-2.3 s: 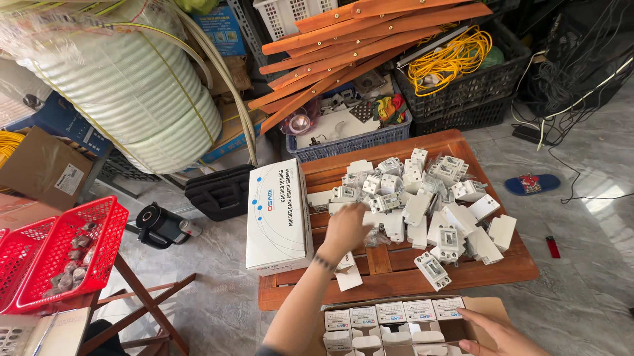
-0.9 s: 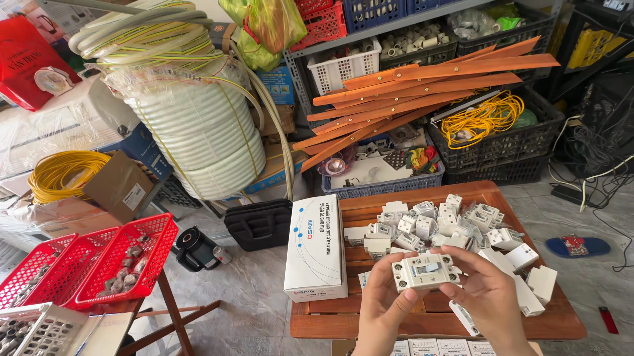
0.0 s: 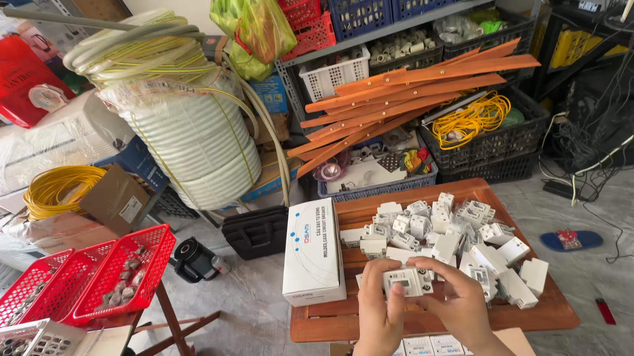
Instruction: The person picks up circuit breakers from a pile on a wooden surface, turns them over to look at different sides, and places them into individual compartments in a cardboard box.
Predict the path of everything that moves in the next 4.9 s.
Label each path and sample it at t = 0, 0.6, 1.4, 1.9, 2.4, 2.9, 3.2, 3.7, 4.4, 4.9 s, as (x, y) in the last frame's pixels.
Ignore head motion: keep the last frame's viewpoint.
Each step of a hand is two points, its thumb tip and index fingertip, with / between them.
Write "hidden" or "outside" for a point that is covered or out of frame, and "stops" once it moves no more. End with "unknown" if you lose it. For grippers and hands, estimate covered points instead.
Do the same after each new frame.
white circuit breaker: (407, 283) (413, 278) (412, 281) (419, 275) (422, 272) (424, 276) (419, 281) (405, 276) (422, 279) (400, 280)
left hand: (396, 281)/(400, 267) (399, 274)/(403, 267) (384, 269)/(403, 268) (402, 296)/(381, 246) (394, 287)/(387, 258) (408, 299)/(389, 261) (414, 300)/(400, 268) (414, 291)/(385, 264) (394, 290)/(396, 258) (379, 288)/(374, 261)
right hand: (410, 296)/(416, 266) (415, 289)/(423, 260) (412, 294)/(424, 263) (421, 292)/(434, 255) (449, 286)/(447, 254) (455, 281)/(444, 255) (448, 278)/(432, 254) (416, 309)/(427, 249) (454, 290)/(427, 259) (435, 288)/(427, 269)

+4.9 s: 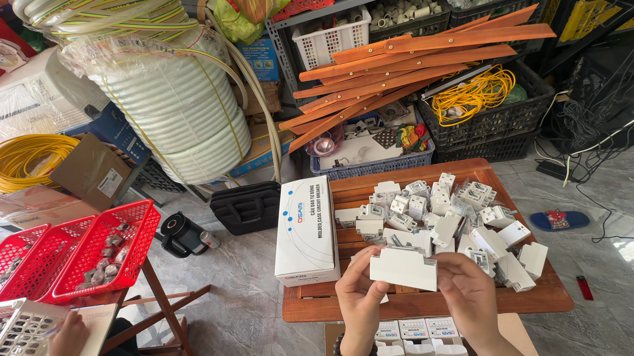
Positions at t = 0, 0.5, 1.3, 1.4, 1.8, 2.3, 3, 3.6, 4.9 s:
white circuit breaker: (404, 269) (413, 263) (410, 254) (407, 253) (391, 247) (394, 249) (400, 245) (411, 249) (383, 264)
small white product box: (362, 263) (362, 263) hidden hidden hidden hidden (397, 285) (396, 288) (392, 280)
left hand: (385, 281)/(379, 251) (396, 285)/(382, 257) (394, 270)/(384, 253) (391, 271)/(380, 255) (378, 265)/(367, 251) (379, 267)/(369, 252) (385, 253)/(379, 245) (397, 254)/(393, 248) (370, 269)/(380, 257)
right hand: (442, 279)/(432, 258) (437, 284)/(445, 253) (433, 273)/(436, 245) (434, 272)/(439, 236) (380, 287)/(389, 295) (380, 288)/(376, 284) (409, 275)/(398, 270) (405, 271)/(396, 264) (392, 277)/(393, 260)

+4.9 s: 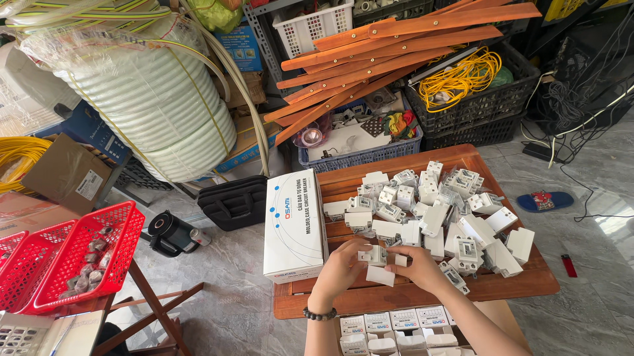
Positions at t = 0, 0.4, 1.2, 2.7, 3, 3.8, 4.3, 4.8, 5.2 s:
left hand: (362, 262)/(371, 249) (372, 268)/(379, 258) (370, 266)/(377, 262) (394, 275)/(382, 254) (392, 270)/(394, 260) (386, 256)/(387, 254) (385, 262)/(392, 258) (389, 264)/(393, 255) (385, 258)/(387, 257)
right hand: (384, 267)/(385, 250) (387, 263)/(384, 246) (405, 256)/(397, 246) (404, 251)/(393, 247) (404, 252)/(393, 248) (402, 253)/(387, 249) (403, 254)/(392, 249) stops

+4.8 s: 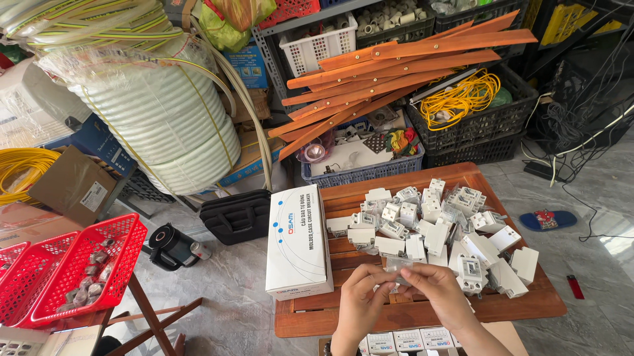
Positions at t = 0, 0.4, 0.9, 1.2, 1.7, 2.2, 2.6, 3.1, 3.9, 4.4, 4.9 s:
small clear bag of screws: (398, 272) (396, 276) (395, 274) (399, 279) (396, 274) (396, 272) (386, 270) (383, 269) (391, 273) hidden hidden
left hand: (393, 282)/(396, 273) (389, 276)/(390, 275) (404, 290)/(394, 263) (399, 287)/(400, 279) (396, 283)/(397, 276) (395, 279)/(397, 278) (381, 269)/(382, 270) (372, 263)/(370, 263) (384, 272)/(386, 268) (357, 271)/(359, 255) (387, 290)/(377, 261)
right hand: (404, 273)/(396, 271) (403, 275)/(394, 270) (407, 273)/(398, 269) (406, 274)/(397, 272) (400, 277)/(394, 263) (403, 276)/(402, 276) (398, 264)/(385, 266) (390, 278)/(387, 276) (394, 299)/(390, 289) (399, 275)/(393, 262) (404, 291)/(388, 266)

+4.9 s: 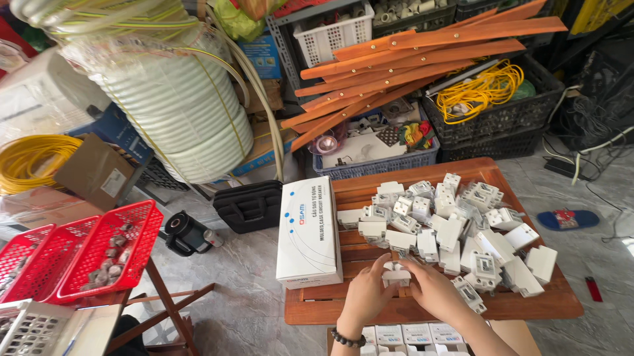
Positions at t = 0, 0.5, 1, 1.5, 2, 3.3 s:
small white product box: (396, 274) (398, 278) (397, 278) (397, 279) (398, 278) (404, 284)
left hand: (397, 284)/(388, 255) (388, 267)/(394, 263) (384, 262)/(392, 265) (383, 263)/(388, 263) (384, 264)/(393, 262) (406, 295)/(398, 273)
right hand: (415, 286)/(399, 261) (401, 267)/(396, 261) (396, 263)/(393, 263) (396, 262)/(394, 265) (397, 264)/(392, 265) (412, 272)/(405, 272)

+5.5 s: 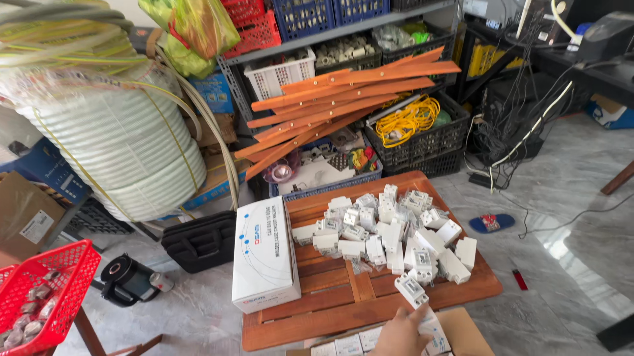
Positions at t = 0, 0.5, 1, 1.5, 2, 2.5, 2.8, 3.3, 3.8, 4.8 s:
small white product box: hidden hidden hidden (318, 256) (333, 275) (317, 263) stops
white circuit breaker: (392, 235) (392, 235) (392, 235) (392, 235) (392, 235) (391, 239) (385, 234) (351, 241) (342, 252) (370, 271)
left hand: (430, 337)/(427, 304) outside/(435, 348) outside (331, 288)/(328, 287) (348, 317)/(345, 305) (383, 310)/(392, 302) (374, 272)/(375, 264) (359, 250)/(349, 233) (351, 267)/(335, 247) (365, 269)/(368, 266)

